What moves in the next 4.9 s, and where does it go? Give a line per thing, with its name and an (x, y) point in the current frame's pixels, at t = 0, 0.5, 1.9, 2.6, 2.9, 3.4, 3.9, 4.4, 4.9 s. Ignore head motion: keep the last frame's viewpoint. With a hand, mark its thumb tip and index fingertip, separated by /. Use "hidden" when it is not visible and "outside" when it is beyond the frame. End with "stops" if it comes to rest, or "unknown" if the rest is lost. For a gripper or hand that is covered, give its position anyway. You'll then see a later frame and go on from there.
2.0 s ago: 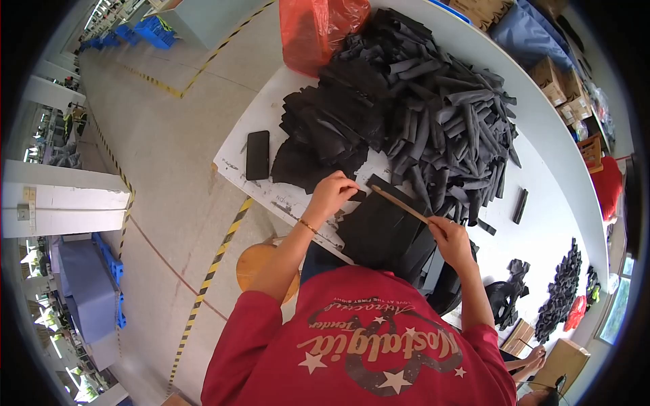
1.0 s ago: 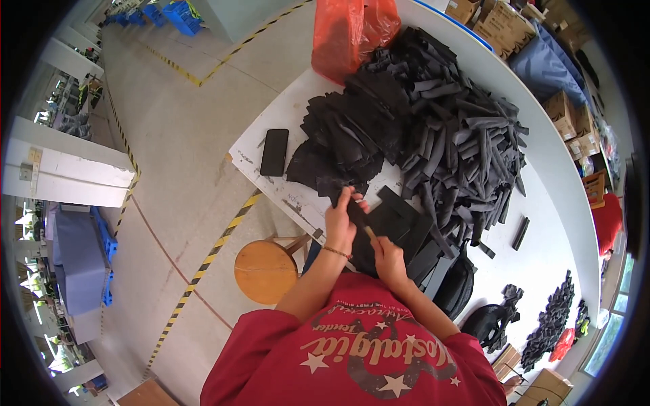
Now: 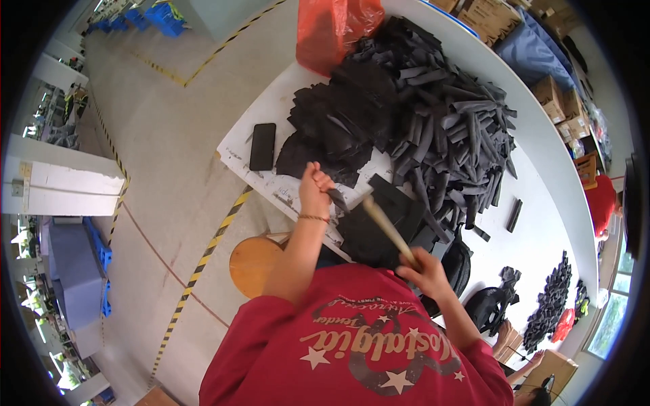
wooden stick: (390, 230) (383, 180) (374, 218) (347, 198) (357, 231) (362, 239) (338, 219) (435, 138) (413, 134)
black fabric sleeve: (335, 197) (372, 215) (333, 184) (345, 199) (337, 202) (336, 202) (365, 228) (400, 205) (418, 175)
left hand: (310, 160)/(315, 168) (355, 191)/(358, 180) (330, 177)/(323, 175) (353, 191)/(358, 189) (332, 174)/(336, 178) (327, 171)/(338, 178) (355, 193)/(355, 202) (392, 225)/(392, 237) (332, 136)/(325, 139)
right hand: (401, 270)/(403, 265) (384, 225)/(387, 221) (392, 247)/(391, 242) (364, 228)/(366, 218) (374, 259)/(377, 262) (383, 271)/(386, 274) (369, 243)/(368, 236) (421, 179)/(422, 188) (425, 176)/(430, 167)

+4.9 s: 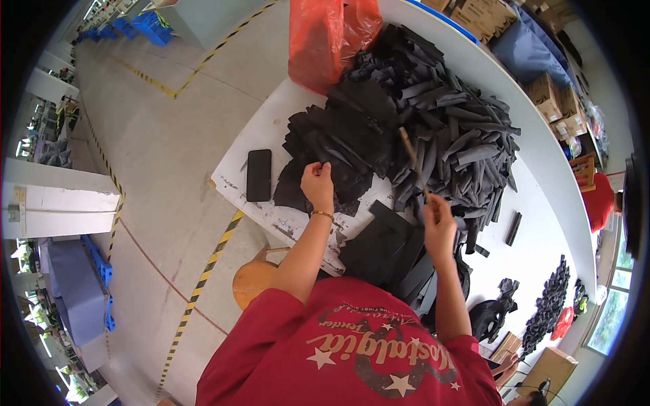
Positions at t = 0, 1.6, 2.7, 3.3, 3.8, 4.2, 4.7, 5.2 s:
wooden stick: (414, 163) (334, 199) (400, 172) (554, 170) (392, 169) (376, 161) (353, 152) (365, 187)
black fabric sleeve: (333, 167) (337, 203) (363, 199) (499, 153) (477, 150) stops
black fabric sleeve: hidden hidden hidden hidden (355, 142) (358, 145) (351, 153) (332, 107)
left hand: (329, 163)/(322, 165) (341, 185)/(346, 189) (366, 166)/(375, 176) (370, 198)/(368, 203) (346, 141)/(345, 136) (356, 145)/(356, 141) (353, 146)/(362, 153) (328, 93)/(337, 101)
right hand: (427, 207)/(431, 197) (354, 235)/(351, 228) (373, 204)/(377, 204) (526, 167)/(520, 169) (421, 203)/(422, 194) (406, 191)/(404, 178) (358, 192)/(361, 180) (371, 229)/(372, 227)

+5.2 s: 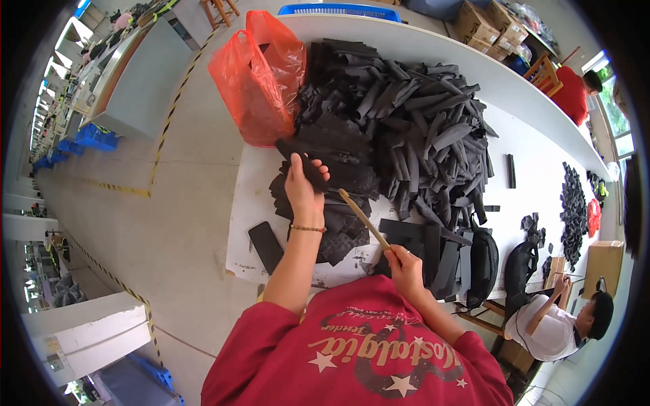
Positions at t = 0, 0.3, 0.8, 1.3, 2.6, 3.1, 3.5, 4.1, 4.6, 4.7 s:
wooden stick: (366, 220) (365, 222) (370, 217) (355, 195) (394, 257) (410, 163) (453, 134) (507, 97) (412, 171) (405, 176)
black fabric sleeve: (303, 164) (314, 176) (309, 172) (351, 193) (336, 211) (384, 215) (415, 194) (462, 130) (448, 136) (448, 136)
left hand: (292, 154)/(304, 156) (305, 163)/(315, 165) (313, 170)/(324, 175) (356, 196)/(361, 195) (316, 175)/(330, 183) (385, 208)/(384, 212) (371, 212)/(375, 218) (344, 182)/(342, 178) (344, 193)/(344, 187) (343, 192)/(343, 186)
right hand: (389, 254)/(388, 251) (391, 251)/(392, 246) (396, 250)/(398, 245) (376, 228)/(379, 222) (405, 289)/(410, 286) (396, 204)/(397, 207) (436, 174)/(431, 179) (480, 135)/(480, 135) (426, 206)/(426, 201) (423, 212)/(422, 207)

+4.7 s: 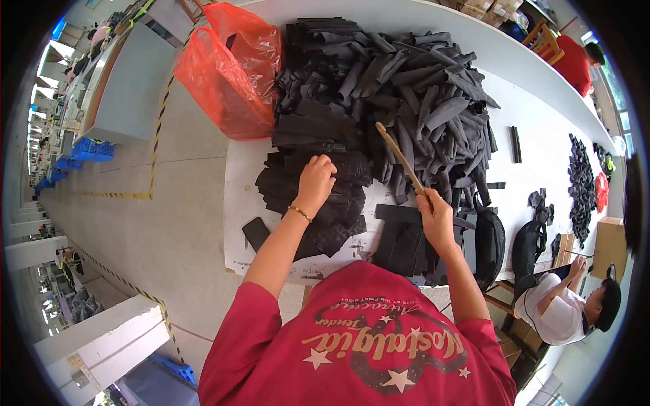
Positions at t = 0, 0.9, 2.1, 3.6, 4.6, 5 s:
wooden stick: (400, 158) (377, 188) (372, 254) (385, 155) (337, 183) (369, 225)
black fabric sleeve: (337, 165) (331, 176) (325, 213) hidden hidden hidden
black fabric sleeve: hidden hidden hidden (326, 136) (339, 183) (343, 188)
left hand: (335, 178)/(334, 172) (330, 178)/(328, 172) (286, 160)/(304, 162) (323, 136)/(321, 131) (331, 171)/(341, 170) (323, 159)/(340, 160)
right hand: (421, 197)/(421, 191) (416, 209)/(416, 202) (397, 279)/(399, 280) (426, 177)/(424, 170) (362, 219)/(363, 215) (387, 254)/(386, 250)

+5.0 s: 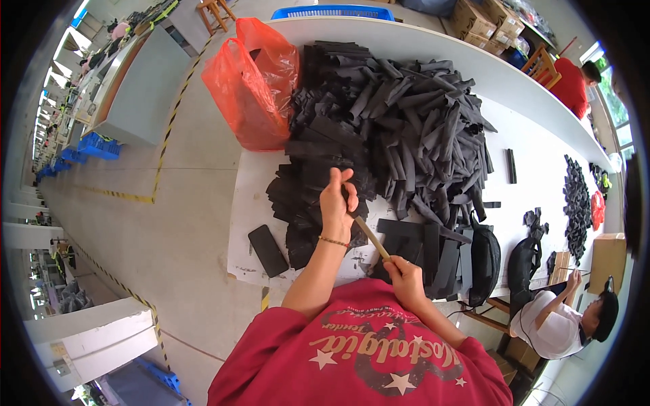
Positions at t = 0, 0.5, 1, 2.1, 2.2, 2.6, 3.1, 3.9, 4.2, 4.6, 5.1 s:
wooden stick: (371, 235) (368, 290) (386, 246) (512, 83) (505, 82) (384, 173) (363, 189) (365, 255) (378, 234) (388, 169) (424, 164)
black fabric sleeve: (348, 201) (355, 197) (362, 193) (484, 125) (474, 113) hidden hidden hidden hidden hidden hidden
black fabric sleeve: hidden hidden hidden hidden hidden (329, 151) (349, 182) (342, 216) (359, 213) (383, 210) (380, 214)
left hand: (333, 171)/(347, 174) (298, 174)/(311, 179) (346, 175)/(368, 186) (324, 146)/(322, 142) (323, 150)/(322, 146) (326, 151)/(327, 145) (348, 170)/(334, 152) (323, 171)/(336, 175) (323, 172)/(339, 176) (377, 192)/(382, 200) (381, 221)/(379, 232)
right hand: (387, 264)/(386, 260) (395, 299)/(395, 298) (405, 274)/(406, 275) (504, 129)/(508, 126) (503, 124)/(510, 117) (421, 193)/(419, 185) (377, 213)/(377, 206) (387, 283)/(388, 282) (389, 262)/(398, 259) (389, 209)/(391, 210) (412, 210)/(415, 201)

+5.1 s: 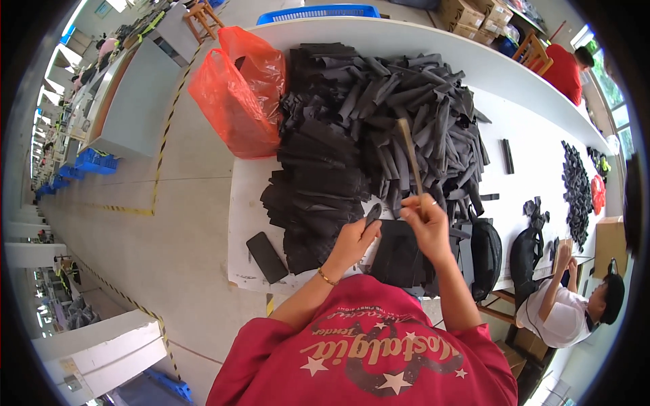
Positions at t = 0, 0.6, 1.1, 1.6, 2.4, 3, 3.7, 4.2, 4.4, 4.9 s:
wooden stick: (412, 160) (377, 167) (472, 152) (410, 161) (406, 179) (389, 204) (383, 202) (347, 202) (331, 200) (371, 248)
black fabric sleeve: hidden hidden hidden hidden (336, 186) (336, 186) (337, 187) (346, 204) (336, 208) (353, 224)
left hand: (374, 222)/(373, 232) (380, 232)/(365, 235) (370, 236)/(361, 239) (374, 237)/(375, 250) (341, 195)/(339, 191) (332, 192)/(331, 188) (331, 189)/(327, 184) (345, 191)/(335, 170) (331, 200)/(341, 198) (343, 190)/(350, 195)
right hand: (403, 208)/(406, 199) (392, 208)/(391, 203) (441, 170)/(434, 173) (384, 201)/(385, 204) (427, 208)/(427, 208) (420, 222)/(421, 219) (419, 220)/(420, 216) (373, 232)/(371, 219) (358, 234)/(358, 225) (387, 270)/(387, 268)

